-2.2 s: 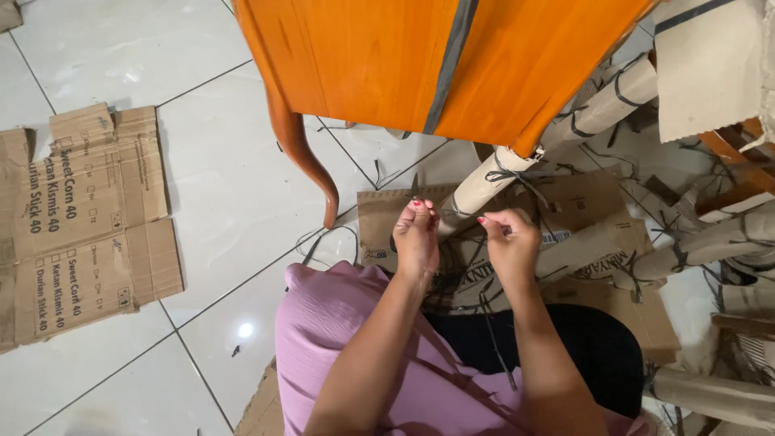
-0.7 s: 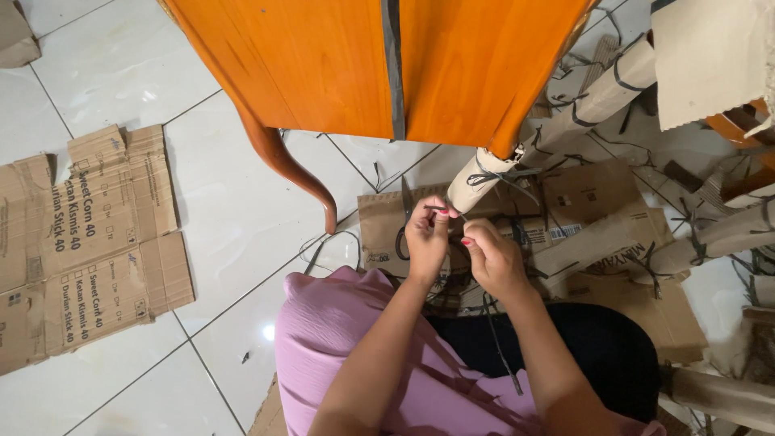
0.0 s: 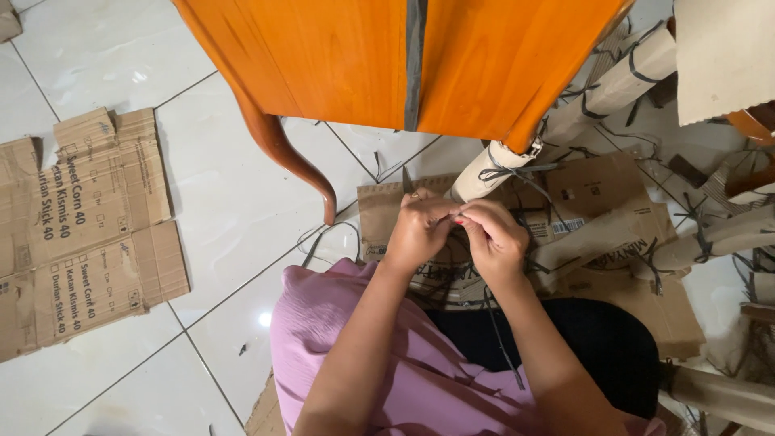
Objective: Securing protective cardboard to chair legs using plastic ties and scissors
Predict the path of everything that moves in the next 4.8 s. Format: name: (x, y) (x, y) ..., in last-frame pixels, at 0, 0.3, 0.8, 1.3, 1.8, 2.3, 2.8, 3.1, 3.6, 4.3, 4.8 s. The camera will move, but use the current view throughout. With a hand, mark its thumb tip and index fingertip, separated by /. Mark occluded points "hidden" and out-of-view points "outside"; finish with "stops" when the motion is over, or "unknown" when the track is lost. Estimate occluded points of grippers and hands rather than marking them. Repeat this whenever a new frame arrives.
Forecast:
black plastic tie: hidden hidden hidden hidden hidden hidden hidden (467, 250) (479, 263) (482, 273) (481, 239)
left hand: (458, 215)/(462, 218) (464, 210)/(466, 213) (451, 209)/(445, 182) (455, 217)/(432, 188) (457, 212)/(425, 196) (443, 205)/(433, 204) (453, 266)/(440, 251) (456, 295)/(449, 289) (454, 270)/(443, 270) (484, 268)/(493, 282) (427, 245)/(414, 238)
right hand: (457, 214)/(459, 217) (462, 212)/(466, 213) (473, 213)/(462, 211) (471, 212)/(462, 215) (467, 216)/(464, 214) (477, 209)/(482, 206) (527, 265)/(529, 259) (474, 259)/(474, 249) (494, 262)/(494, 256) (487, 286)/(494, 252) (521, 258)/(520, 252)

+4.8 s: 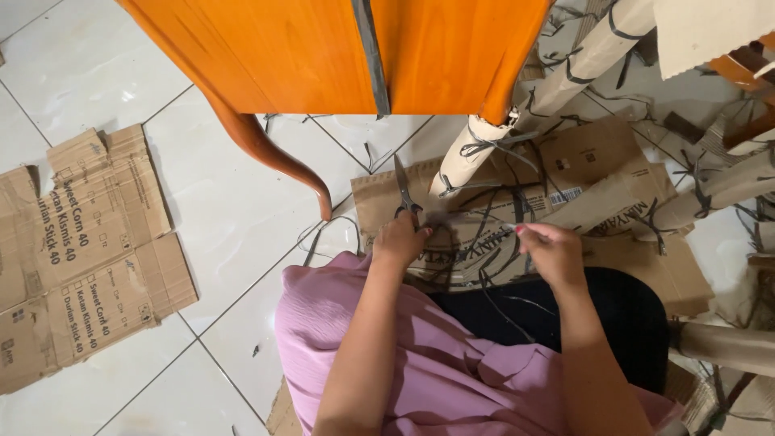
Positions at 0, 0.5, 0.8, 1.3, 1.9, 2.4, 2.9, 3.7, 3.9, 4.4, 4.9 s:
black plastic tie: (478, 219) (474, 187) (434, 184) (439, 222) (445, 224) (452, 232) (449, 228) (436, 221) (439, 228) (442, 223) (458, 215)
left hand: (426, 230)/(412, 225) (416, 184)/(417, 190) (412, 171)/(421, 173) (422, 210)/(430, 211) (448, 231)/(441, 232) (443, 226)/(452, 216) (446, 225)/(441, 240) (432, 215)/(425, 202) (429, 217)/(423, 225) (415, 216)/(422, 212) (448, 217)/(444, 218)
right hand: (520, 234)/(519, 228) (503, 197)/(500, 192) (470, 197)/(468, 208) (456, 229)/(449, 222) (461, 247)/(455, 246) (460, 244)/(452, 244) (459, 234)/(452, 220) (447, 229)/(442, 229) (451, 236)/(446, 234) (461, 222)/(459, 221) (475, 207)/(476, 207)

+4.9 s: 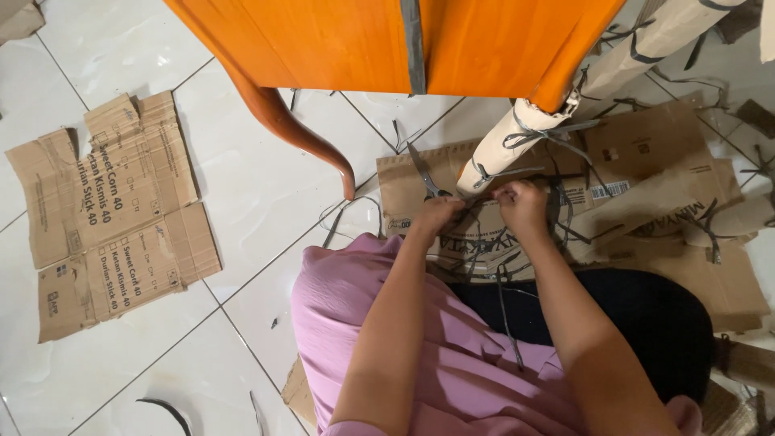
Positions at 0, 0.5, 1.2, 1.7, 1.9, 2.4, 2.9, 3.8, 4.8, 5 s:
black plastic tie: (477, 199) (474, 209) (471, 213) (475, 207) (472, 206) stops
right hand: (496, 191)/(497, 192) (483, 218)/(481, 214) (468, 221)/(473, 217) (473, 209)/(481, 207) (468, 210)/(477, 207) (475, 209)/(474, 201) (474, 208)/(474, 202) (474, 203)/(481, 199) (473, 206)/(477, 198) (484, 206)/(481, 200)

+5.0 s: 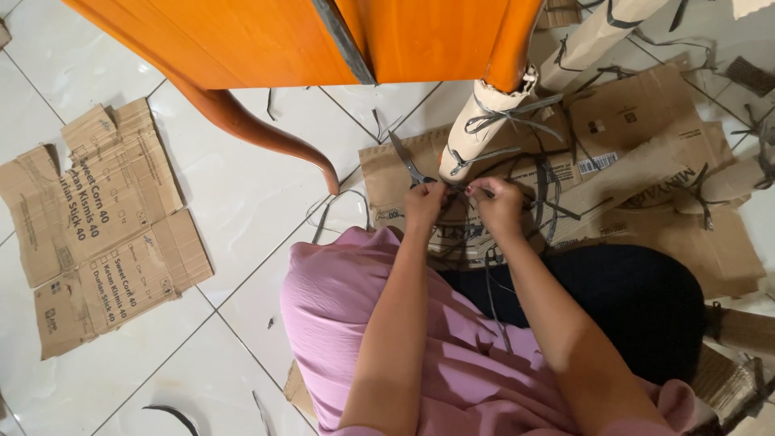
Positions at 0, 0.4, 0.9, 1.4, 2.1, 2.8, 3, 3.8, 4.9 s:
orange wooden furniture piece: (329, 44) (329, 44) (329, 44) (329, 44) (329, 44) (329, 44) outside outside outside
corrugated cardboard strip: (625, 178) (625, 178) (625, 178) (471, 212) (421, 196) (408, 289) stops
left hand: (442, 188)/(444, 192) (444, 187)/(447, 190) (500, 242)/(494, 235) (437, 210)/(441, 202) (345, 210)/(349, 190) (312, 166)/(261, 155) (300, 132)/(261, 127) (327, 134)/(322, 137) (409, 155)/(396, 160)
right hand: (472, 189)/(468, 183) (478, 194)/(472, 197) (526, 223)/(518, 219) (508, 202)/(514, 177) (469, 227)/(474, 230) (457, 168)/(498, 158) (453, 150)/(495, 130) (498, 114)/(531, 83) (516, 159)/(589, 110)

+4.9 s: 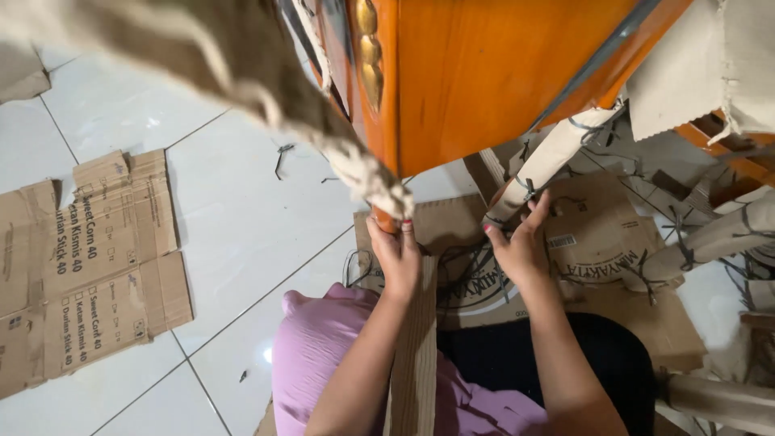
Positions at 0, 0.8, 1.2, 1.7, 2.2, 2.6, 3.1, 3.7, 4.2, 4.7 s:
orange wooden furniture piece: (490, 75) (510, 61) (529, 54) stops
corrugated cardboard strip: (414, 349) (408, 358) (414, 300) (390, 232) (402, 235) (383, 245) (394, 244) (394, 239) (387, 232) (396, 245)
black plastic tie: hidden hidden hidden hidden hidden hidden hidden hidden (439, 295) (432, 315)
left hand: (406, 217)/(395, 220) (405, 229)/(397, 226) (374, 285)/(382, 237) (379, 252)/(367, 236) (383, 249)/(357, 220) (407, 270)/(335, 234) (398, 250)/(375, 216) (406, 256)/(356, 226) (399, 260)/(356, 234) (394, 257)/(373, 238)
right hand: (492, 229)/(548, 195) (426, 335)/(414, 324) (418, 304)/(413, 291) (400, 255)/(407, 248) (399, 258)/(409, 249) (420, 283)/(435, 263) (430, 368)/(433, 360) (461, 331)/(466, 320) (448, 296)/(447, 297) (436, 317)/(434, 311)

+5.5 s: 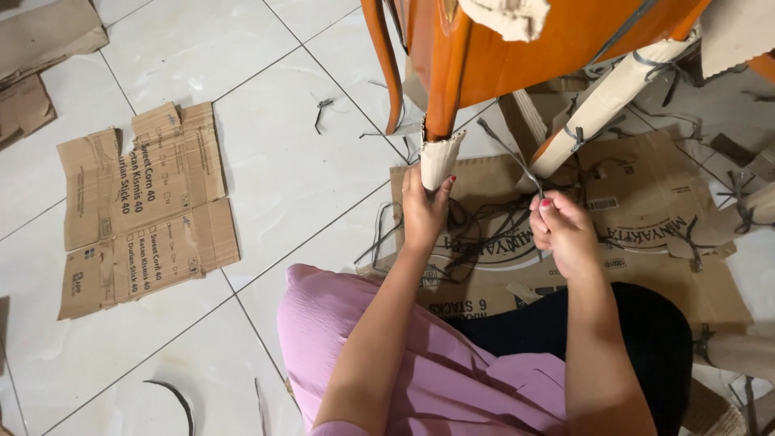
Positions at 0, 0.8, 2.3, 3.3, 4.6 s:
corrugated cardboard strip: (438, 167) (432, 167) (416, 179) (388, 204) (388, 204)
black plastic tie: (518, 163) (450, 161) (455, 170) (430, 149) (436, 153)
left hand: (451, 177)/(430, 160) (431, 165)/(441, 136) (446, 158)/(447, 161) (429, 149)/(416, 135) (405, 146)/(412, 154)
right hand: (544, 203)/(532, 208) (426, 169)/(455, 181) (442, 181)/(446, 178) (445, 158)/(433, 167) (460, 147)/(464, 161)

